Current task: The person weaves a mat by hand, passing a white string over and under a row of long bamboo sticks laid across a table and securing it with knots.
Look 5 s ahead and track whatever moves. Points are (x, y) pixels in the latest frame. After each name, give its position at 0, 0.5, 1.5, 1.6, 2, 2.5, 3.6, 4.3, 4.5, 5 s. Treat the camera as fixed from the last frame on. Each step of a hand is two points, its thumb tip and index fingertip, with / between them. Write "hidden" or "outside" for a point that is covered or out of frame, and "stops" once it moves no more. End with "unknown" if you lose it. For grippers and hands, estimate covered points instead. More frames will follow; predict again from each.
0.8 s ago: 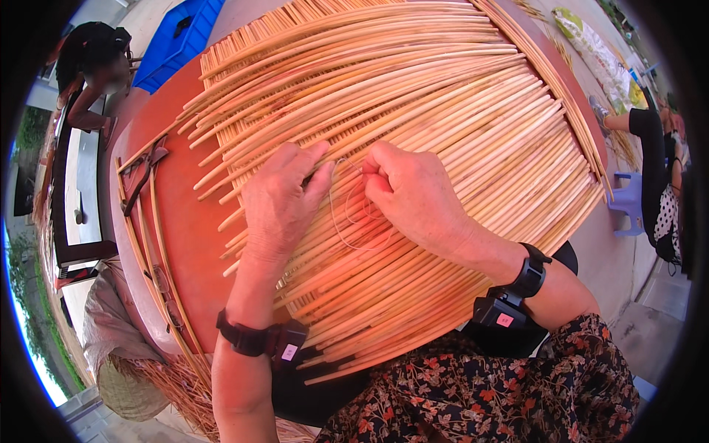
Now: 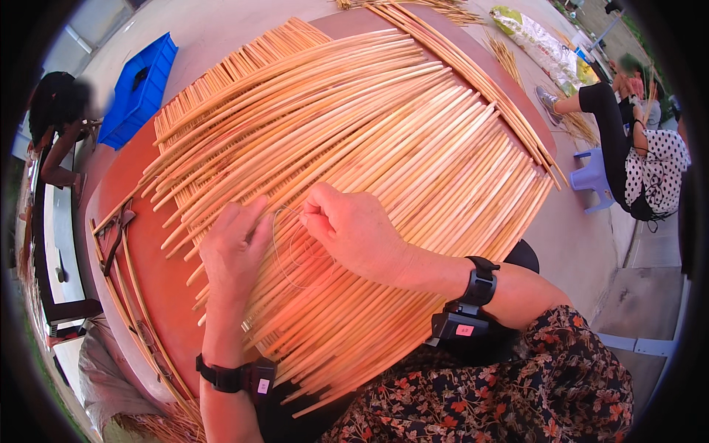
right hand: (307, 215)/(316, 211) (314, 218)/(315, 214) (313, 220)/(315, 215) (312, 219)/(314, 214) (314, 219)/(314, 214) (312, 222)/(306, 214) stops

